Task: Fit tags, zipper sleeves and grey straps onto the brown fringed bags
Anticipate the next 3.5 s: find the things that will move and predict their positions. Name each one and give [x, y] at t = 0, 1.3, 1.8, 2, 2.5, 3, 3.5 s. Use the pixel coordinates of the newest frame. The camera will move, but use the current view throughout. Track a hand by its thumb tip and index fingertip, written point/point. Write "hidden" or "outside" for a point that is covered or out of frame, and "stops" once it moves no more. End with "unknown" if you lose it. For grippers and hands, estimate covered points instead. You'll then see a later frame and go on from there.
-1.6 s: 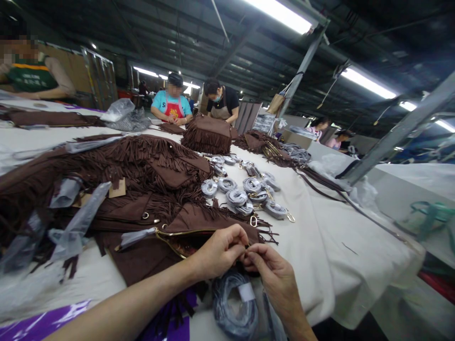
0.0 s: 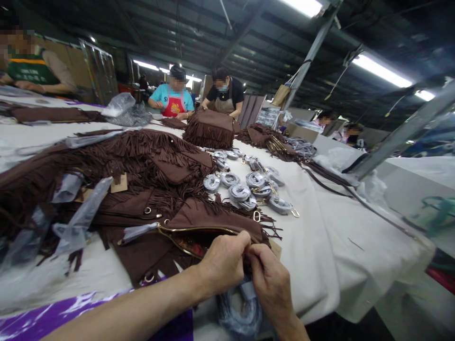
brown fringed bag with gold zipper: [210, 230] [225, 245] [219, 253] [224, 254] [224, 251] [211, 247] [228, 250]
left hand: [238, 256]/[244, 257] [192, 231]/[198, 235] [147, 263]/[152, 258] [153, 273]/[156, 261] [163, 266]/[149, 280] [164, 269]/[143, 287] [163, 294]/[153, 304]
right hand: [253, 254]/[245, 258] [213, 248]/[206, 244] [179, 289]/[162, 266] [155, 277]/[143, 256] [151, 284]/[150, 281] [261, 252]/[258, 251] [296, 250]/[291, 256]

